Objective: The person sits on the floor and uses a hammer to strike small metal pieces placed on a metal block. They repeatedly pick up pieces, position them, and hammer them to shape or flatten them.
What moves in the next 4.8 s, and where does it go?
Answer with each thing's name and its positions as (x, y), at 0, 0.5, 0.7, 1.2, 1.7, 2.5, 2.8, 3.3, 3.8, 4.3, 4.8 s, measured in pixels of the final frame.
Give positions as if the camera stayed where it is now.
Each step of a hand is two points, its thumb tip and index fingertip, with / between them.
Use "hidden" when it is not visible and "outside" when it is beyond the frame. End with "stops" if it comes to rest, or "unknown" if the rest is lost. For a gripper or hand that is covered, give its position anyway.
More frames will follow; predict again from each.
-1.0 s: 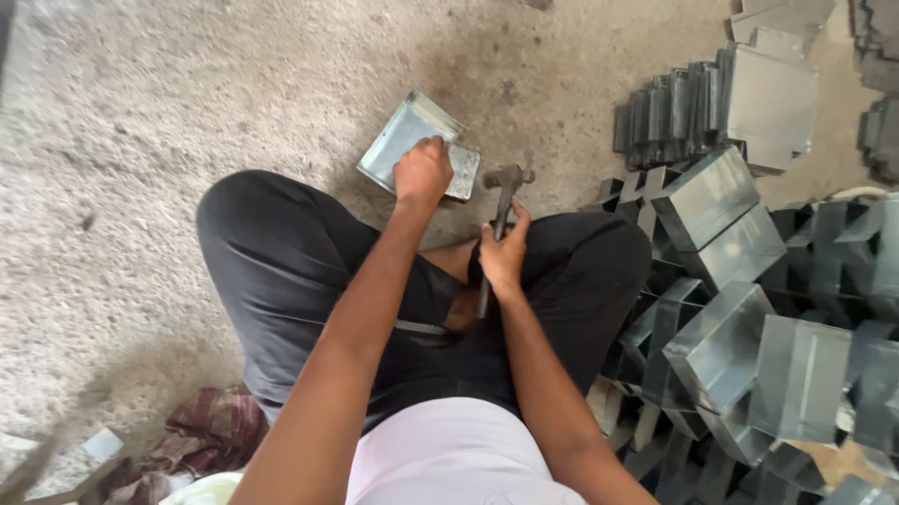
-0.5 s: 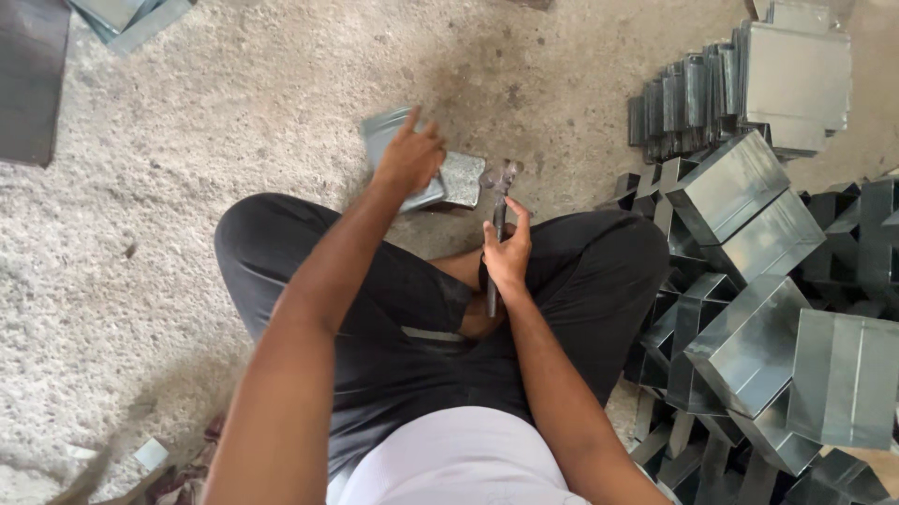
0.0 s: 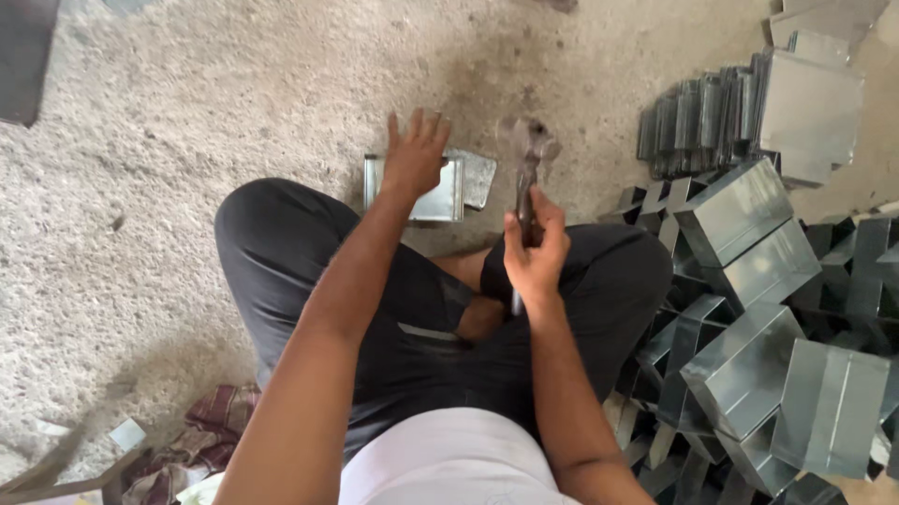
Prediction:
ball-peen hammer: (525, 196) (499, 188) (481, 188) (533, 203) (524, 162) (519, 213) (574, 213) (488, 185) (492, 152) (467, 187) (481, 175)
folded sheet-metal box: (414, 188) (420, 185) (420, 177) (423, 151) (420, 161) (415, 146) (473, 161) (479, 159) (481, 139) (481, 149) (477, 137)
left hand: (442, 162)/(446, 134) (443, 157)/(448, 137) (441, 155)/(450, 133) (447, 141)/(450, 124) (443, 146)/(445, 136) (432, 152)/(432, 127) (439, 165)/(436, 140) (447, 164)/(434, 136) stops
right hand: (507, 217)/(530, 194) (496, 213)/(505, 186) (482, 205)/(490, 181) (518, 217)/(539, 196) (515, 162)/(528, 133) (509, 225)/(523, 202) (546, 245)/(590, 221) (476, 205)/(487, 174) (479, 195)/(495, 162) (461, 206)/(467, 179) (473, 203)/(481, 178)

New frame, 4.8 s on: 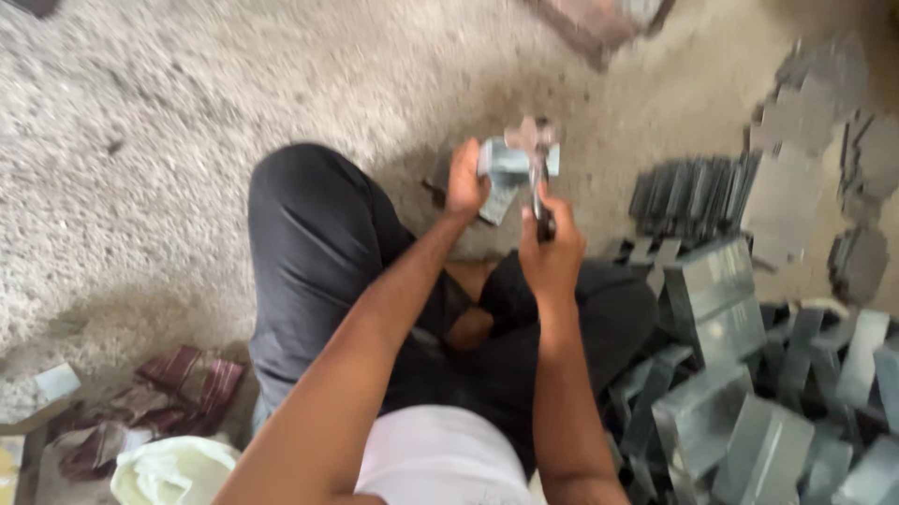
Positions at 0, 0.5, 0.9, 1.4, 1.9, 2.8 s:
ball-peen hammer: (539, 189) (580, 212) (518, 235) (529, 234) (546, 254) (575, 235)
folded sheet-metal box: (517, 161) (485, 156) (473, 170) (465, 149) (521, 179) (525, 179)
left hand: (481, 179)/(478, 156) (454, 166)/(451, 138) (438, 169)/(445, 134) (473, 194)/(478, 185) (489, 158)/(482, 175) (487, 165)/(483, 186)
right hand: (526, 212)/(539, 191) (563, 226)/(585, 202) (510, 246)/(523, 222) (517, 238)/(544, 217) (530, 260)/(560, 236) (545, 253)/(573, 227)

